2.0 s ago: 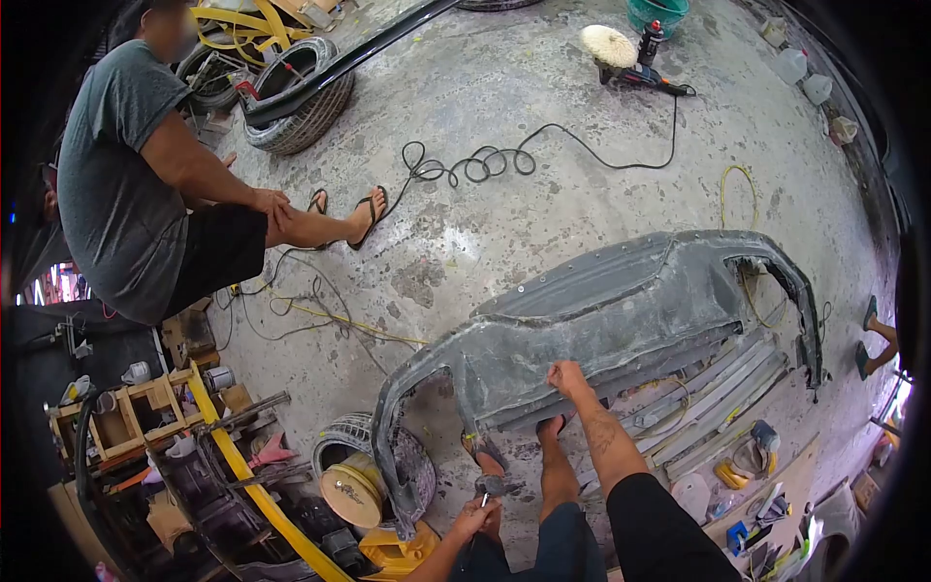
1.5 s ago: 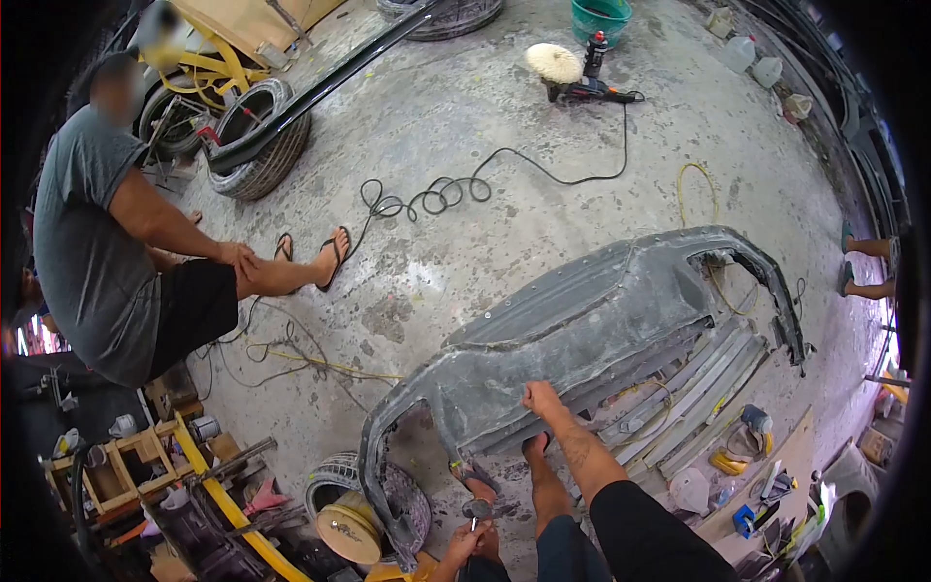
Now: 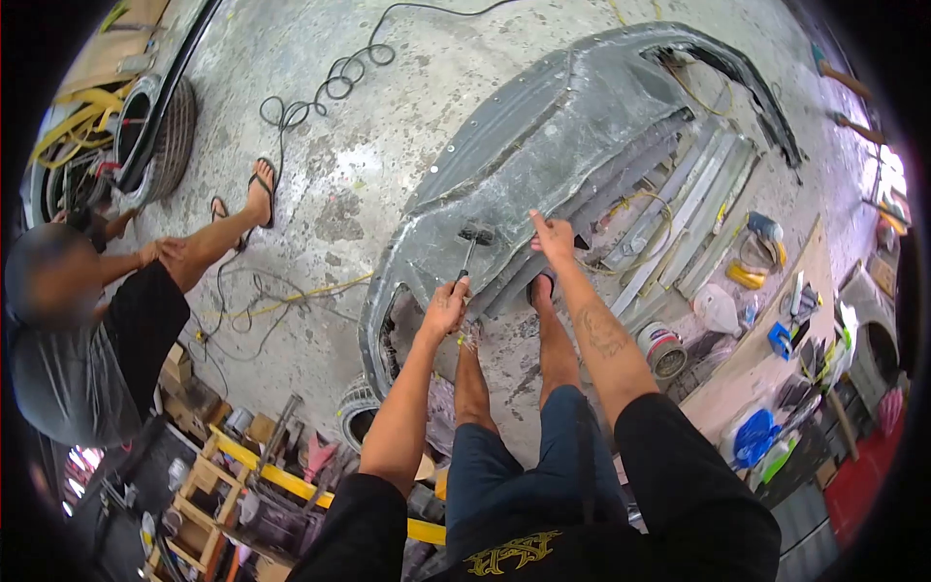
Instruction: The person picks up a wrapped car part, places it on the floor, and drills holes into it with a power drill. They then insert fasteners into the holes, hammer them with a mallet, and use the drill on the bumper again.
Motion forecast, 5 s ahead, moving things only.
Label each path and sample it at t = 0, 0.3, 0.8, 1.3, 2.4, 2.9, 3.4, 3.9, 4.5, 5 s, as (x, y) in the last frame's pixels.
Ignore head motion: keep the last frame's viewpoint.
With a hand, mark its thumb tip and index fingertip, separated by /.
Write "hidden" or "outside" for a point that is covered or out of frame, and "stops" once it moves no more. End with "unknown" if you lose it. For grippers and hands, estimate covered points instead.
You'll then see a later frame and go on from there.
black rubber mallet: (470, 250) (479, 252) (371, 197) (435, 251) (502, 210) stops
left hand: (466, 278)/(469, 293) (470, 274)/(464, 292) (391, 231)/(402, 248) (425, 287)/(423, 289) (498, 245)/(499, 243) (502, 244)/(499, 250) stops
right hand: (535, 214)/(537, 232) (539, 217)/(537, 234) (540, 217)/(539, 233) (533, 252)/(525, 252) (528, 246)/(526, 248) (527, 250)/(525, 251) (527, 248)/(522, 250) (524, 251)/(521, 251) (519, 253)/(518, 253) (512, 252)/(516, 246)

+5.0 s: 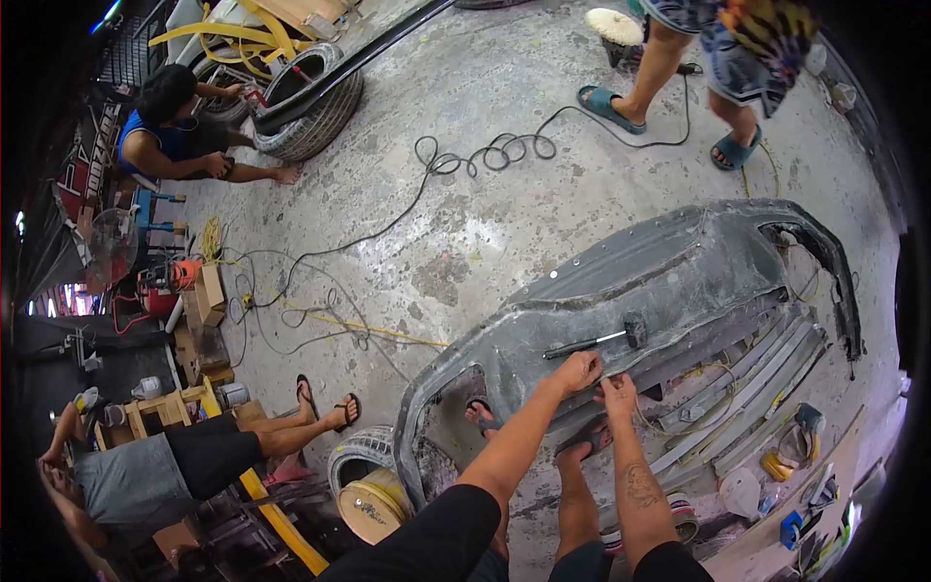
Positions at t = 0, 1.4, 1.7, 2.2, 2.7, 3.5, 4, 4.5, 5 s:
small metal wrench: hidden hidden hidden outside outside (616, 518) (596, 379) (604, 376) (603, 375)
left hand: (601, 368)/(596, 367) (608, 346)/(608, 342) (610, 376)/(602, 371) (604, 461)/(612, 438) (561, 553)/(560, 546) (606, 530)/(602, 521) (591, 379)/(588, 376) (604, 380)/(601, 376) (594, 379)/(592, 378)
right hand: (602, 378)/(606, 374) (609, 396)/(610, 388) (608, 478)/(607, 471) outside/(604, 581) outside (605, 512)/(600, 509) (622, 387)/(616, 386) (614, 382)/(610, 381) (611, 384)/(606, 383)

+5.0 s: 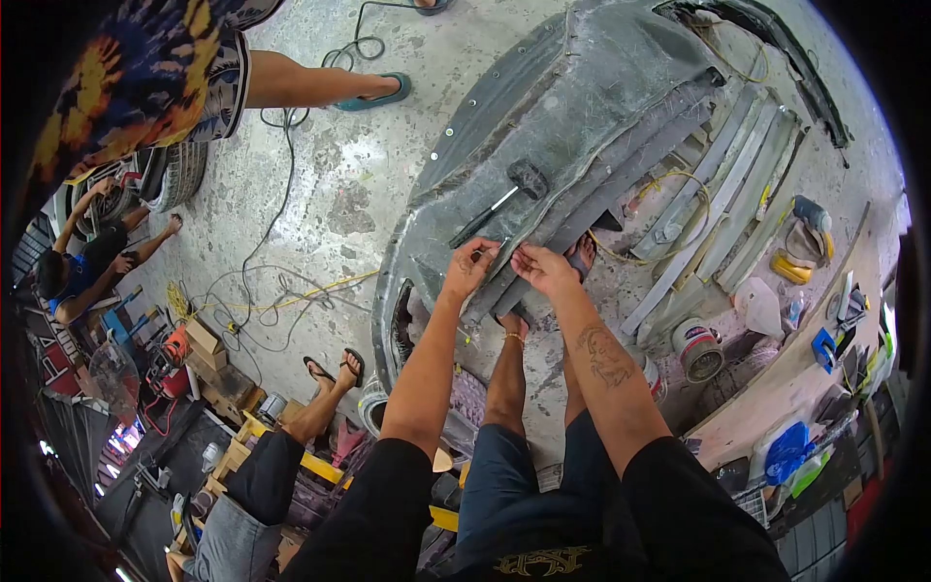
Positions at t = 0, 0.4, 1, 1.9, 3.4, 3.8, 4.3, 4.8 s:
small metal wrench: (490, 249) (491, 244) (493, 236) hidden (477, 330) (466, 572) outside outside
left hand: (495, 251)/(495, 249) (511, 242)/(506, 239) (509, 234)/(503, 240) (509, 236)/(499, 240) (499, 336)/(495, 328) (490, 548)/(489, 531) outside outside
right hand: (525, 245)/(519, 245) (524, 246)/(518, 245) (524, 245)/(519, 246) (531, 242)/(523, 241) (554, 357)/(551, 351) (514, 521)/(509, 511) outside outside

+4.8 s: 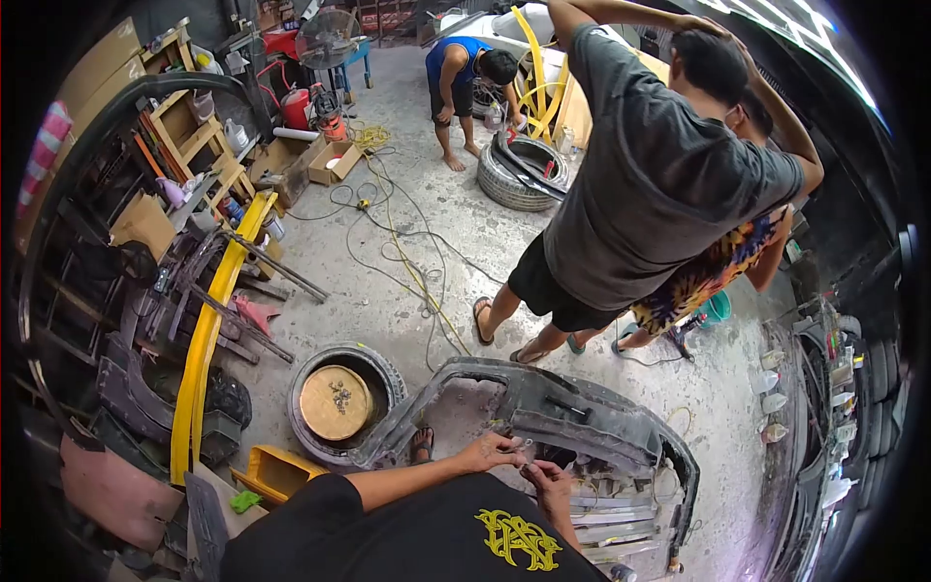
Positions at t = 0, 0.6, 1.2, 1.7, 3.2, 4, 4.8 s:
small metal wrench: (519, 453) (473, 431) (462, 413) (474, 422) (479, 416) (491, 423) (559, 455)
left hand: (523, 461)/(518, 462) (470, 435)/(464, 445) (462, 426)/(464, 425) (474, 432)/(482, 424) (473, 431)/(478, 420) (488, 438)/(488, 430) (444, 435)/(437, 433)
right hand: (535, 468)/(535, 463) (476, 445)/(479, 441) (478, 437)/(480, 435) (498, 436)/(488, 439) (496, 441)/(490, 439) (503, 437)/(483, 443) (598, 489)/(583, 497)

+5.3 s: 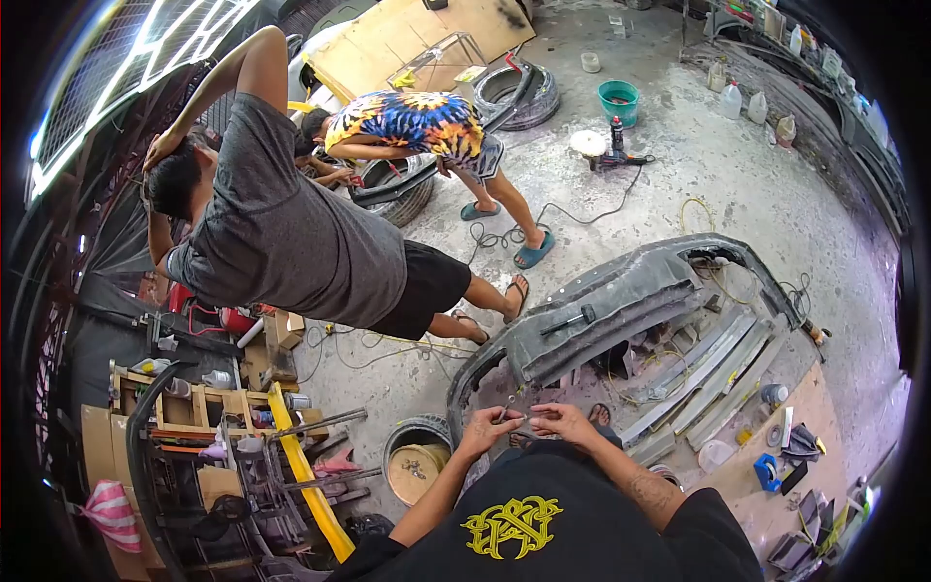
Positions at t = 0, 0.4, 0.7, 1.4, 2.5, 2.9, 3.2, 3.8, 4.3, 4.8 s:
small metal wrench: (512, 416) (513, 416) (513, 419) (470, 452) (483, 471) (511, 511) (474, 540) (419, 507) (432, 501) (552, 399)
left hand: (517, 424)/(516, 419) (525, 428)/(526, 427) (524, 425)/(521, 431) (480, 454)/(474, 459) (484, 477)/(477, 469) (506, 519)/(507, 516) (481, 550)/(480, 542) (420, 508)/(423, 510) (432, 499)/(430, 503) (550, 402)/(548, 407)
right hand: (537, 422)/(533, 414) (532, 423)/(527, 426) (533, 420)/(528, 425) (633, 363)/(629, 386) outside outside (521, 557)/(520, 551) (473, 520)/(478, 520) (532, 559)/(535, 559) (607, 445)/(602, 447)

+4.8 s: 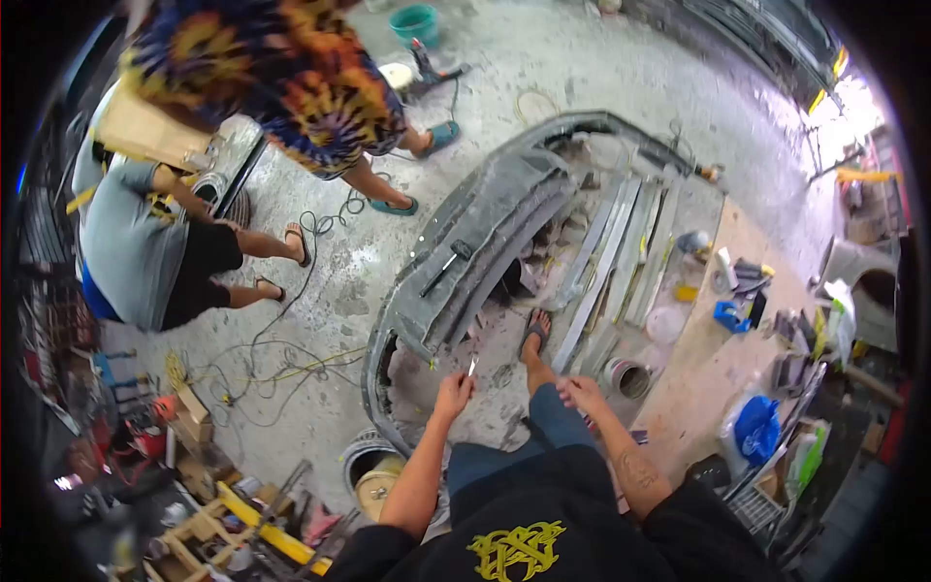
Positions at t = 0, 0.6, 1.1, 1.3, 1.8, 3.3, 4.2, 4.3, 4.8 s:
small metal wrench: (471, 370) (498, 211) (512, 213) (502, 218) (539, 263) hidden hidden (533, 252) hidden
dark grey curved fiberglass piece: (519, 278) (519, 278) (519, 278) (519, 278) (519, 278) (645, 332) (636, 342) stops
dark grey curved fiberglass piece: hidden hidden hidden hidden hidden (525, 256) (525, 256) (530, 248) (647, 316)
left hand: (470, 374)/(472, 379) (507, 216)/(502, 218) (511, 217)/(508, 216) (510, 219)/(506, 223) (543, 266)/(534, 270) (637, 355)/(636, 352) (519, 253)/(514, 254) (528, 257)/(526, 256) (631, 309)/(630, 306)
right hand: (563, 382)/(558, 386) (536, 366)/(528, 371) (533, 365)/(525, 369) (541, 359)/(532, 361) (563, 370)/(557, 371) (627, 354)/(627, 350) (602, 336)/(601, 335) (605, 338)/(604, 336) (623, 353)/(622, 351)

